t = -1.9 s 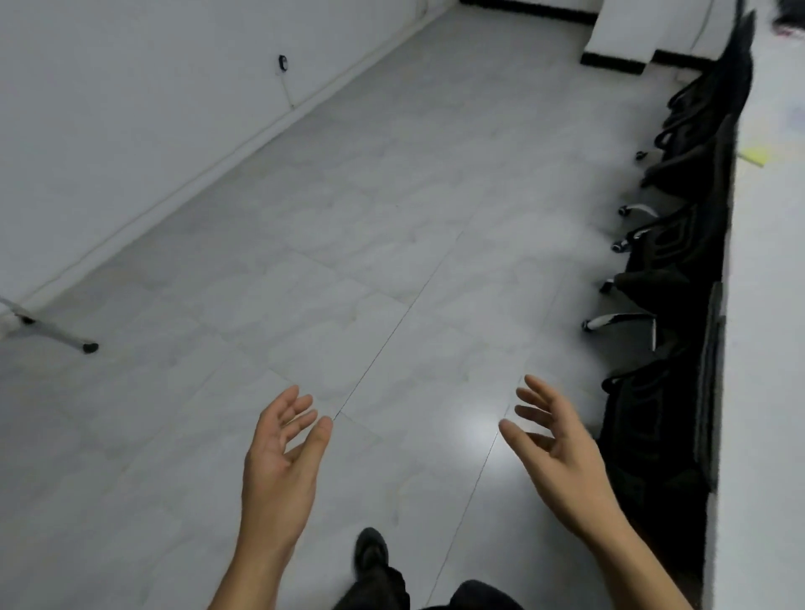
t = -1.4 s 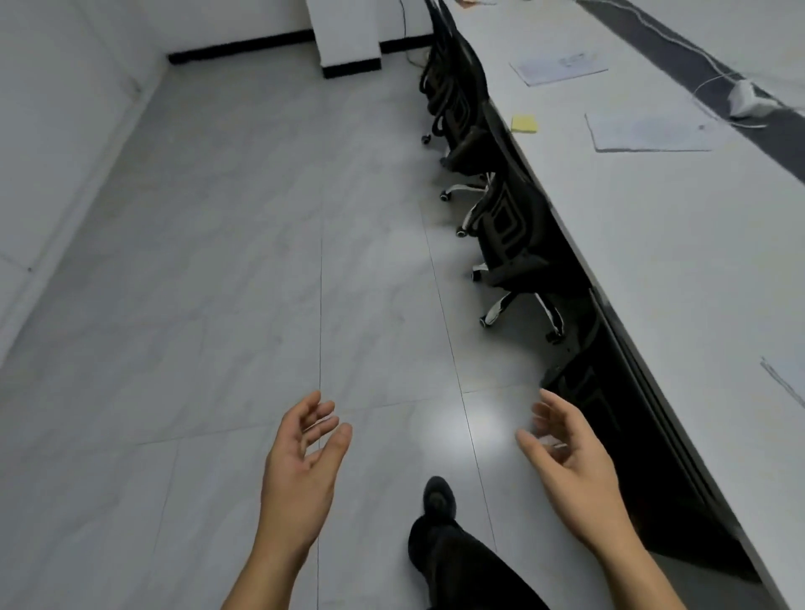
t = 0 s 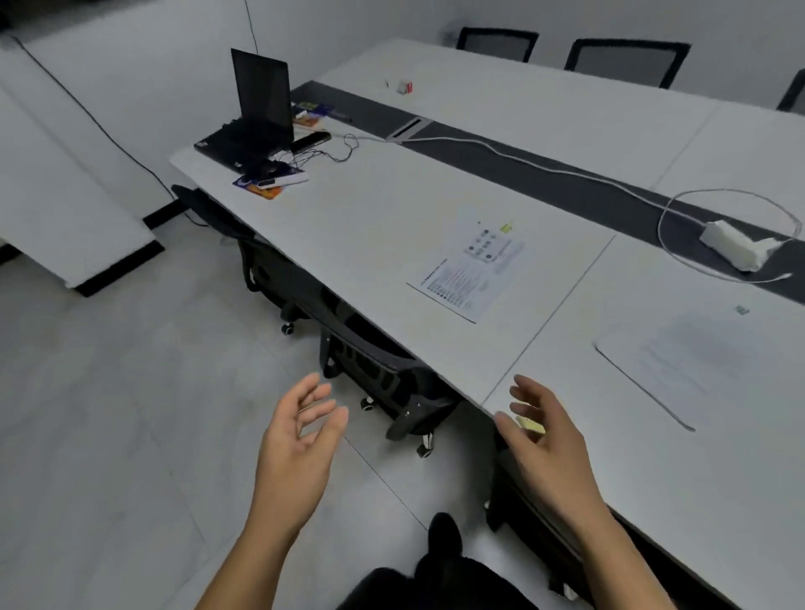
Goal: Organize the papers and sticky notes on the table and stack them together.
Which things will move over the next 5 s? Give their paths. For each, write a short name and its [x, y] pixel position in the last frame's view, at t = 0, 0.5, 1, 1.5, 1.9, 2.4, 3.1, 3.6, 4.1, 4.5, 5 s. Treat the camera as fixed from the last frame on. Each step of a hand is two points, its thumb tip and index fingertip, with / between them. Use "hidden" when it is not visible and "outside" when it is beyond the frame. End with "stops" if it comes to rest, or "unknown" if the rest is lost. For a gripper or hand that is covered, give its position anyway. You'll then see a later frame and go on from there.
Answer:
printed papers with yellow binder clip: [469, 268] [469, 268] [472, 295] [460, 312] [459, 314] [455, 313] [460, 275] [651, 354] outside hidden hidden
yellow sticky note pad: [531, 425] [532, 407] [534, 390] [527, 381] [520, 390] [483, 331] [494, 330] outside hidden hidden hidden
left hand: [339, 408]/[320, 374] [451, 270]/[443, 249] [453, 329]/[456, 302] [437, 322]/[413, 293] [445, 328]/[411, 303] [430, 324]/[393, 297] [427, 274]/[433, 268] [572, 346]/[586, 334] outside unknown
right hand: [501, 416]/[512, 379] [527, 357]/[560, 352] [506, 385]/[533, 392] [516, 382]/[554, 381] [504, 379]/[553, 396] [489, 324]/[486, 330] [501, 323]/[498, 330] outside unknown

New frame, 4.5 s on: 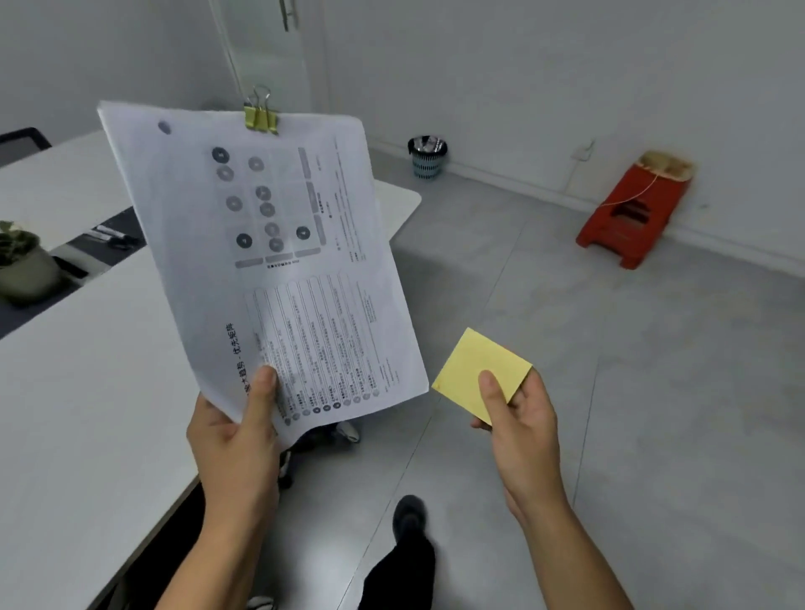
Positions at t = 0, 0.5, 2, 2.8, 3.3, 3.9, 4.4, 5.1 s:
printed papers with yellow binder clip: [277, 267] [494, 49] outside outside outside [127, 66] [149, 104] [160, 125]
yellow sticky note pad: [482, 375] [588, 152] outside outside outside [91, 50] [118, 112] [126, 125]
left hand: [264, 368]/[254, 352] [473, 110]/[469, 100] outside outside [165, 7]/[160, 4] [144, 66]/[141, 67] [150, 101]/[155, 106] [161, 117]/[174, 120]
right hand: [488, 375]/[493, 355] [591, 152]/[600, 136] outside outside [159, 3]/outside [93, 54]/[84, 53] [116, 111]/[116, 115] [120, 125]/[125, 130]

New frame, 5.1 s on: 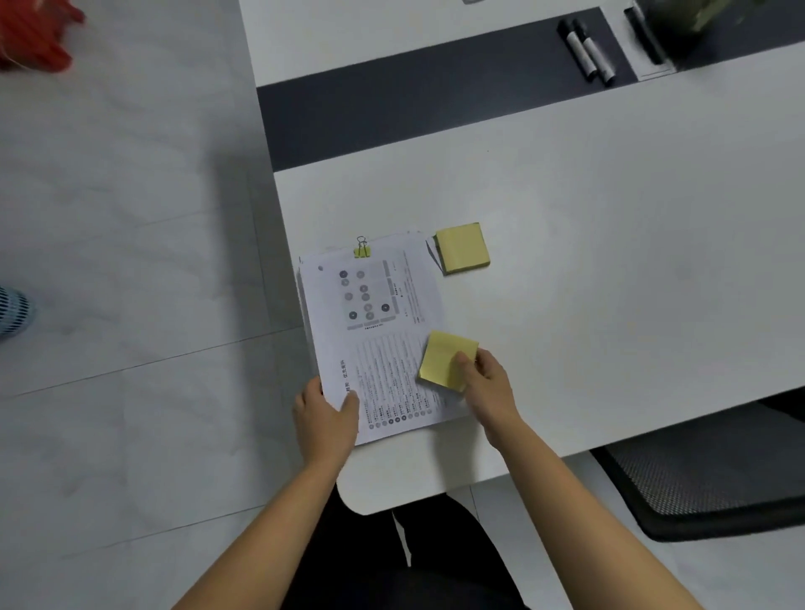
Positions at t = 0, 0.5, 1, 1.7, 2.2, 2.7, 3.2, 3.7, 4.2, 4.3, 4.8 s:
printed papers with yellow binder clip: [377, 340] [381, 338] [370, 324] stops
yellow sticky note pad: [448, 361] [461, 236] [458, 247] stops
left hand: [351, 393]/[329, 380] [354, 391]/[346, 358] [328, 368]/[313, 340] outside outside outside outside outside outside outside outside
right hand: [461, 355]/[457, 351] [472, 250]/[468, 251] [459, 283]/[475, 266] [111, 223]/[135, 184] outside outside outside outside outside outside outside

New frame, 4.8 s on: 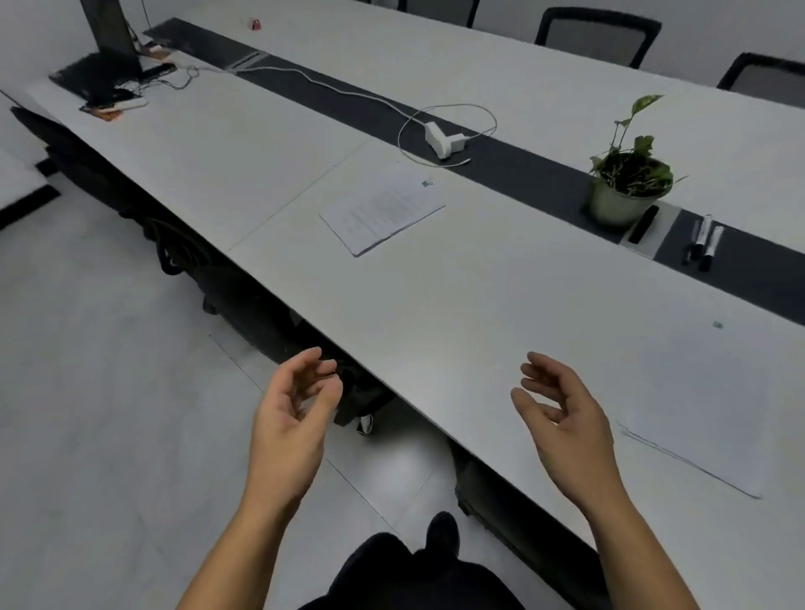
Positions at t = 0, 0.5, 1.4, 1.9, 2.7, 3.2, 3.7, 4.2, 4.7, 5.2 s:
printed papers with teal binder clip: [382, 211] [382, 211] [407, 274] [442, 324] [513, 360] [522, 308] [630, 348] outside outside hidden
blank papers with teal binder clip: [702, 402] [702, 402] [702, 402] [702, 402] [685, 396] [646, 393] outside outside hidden hidden
left hand: [333, 382]/[324, 352] [384, 225]/[384, 212] [404, 270]/[382, 249] [436, 310]/[408, 284] [494, 342]/[484, 339] [498, 280]/[491, 283] [595, 310]/[604, 303] outside outside unknown
right hand: [519, 395]/[527, 358] [500, 281]/[515, 261] [488, 261]/[511, 249] [619, 364]/[651, 358] [669, 417]/[720, 469] [665, 427]/[677, 429] outside unknown

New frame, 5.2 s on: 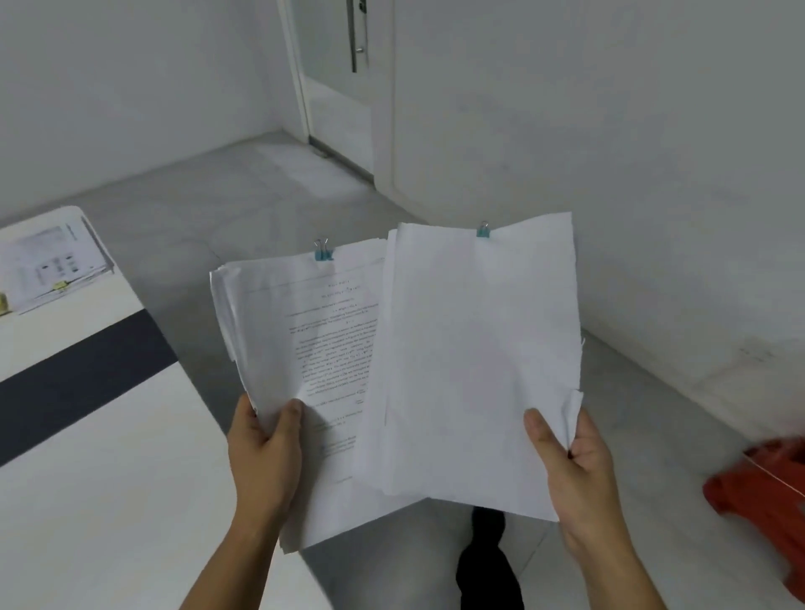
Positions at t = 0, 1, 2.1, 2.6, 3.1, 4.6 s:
printed papers with teal binder clip: [312, 384] [145, 161] outside outside [46, 230] hidden
blank papers with teal binder clip: [475, 365] [225, 137] outside outside outside [55, 254]
left hand: [293, 396]/[279, 379] [145, 166]/[131, 166] outside outside [60, 217]/[65, 228] [58, 232]/[94, 239]
right hand: [530, 414]/[533, 385] [254, 120]/[247, 115] outside outside outside [1, 240]/outside

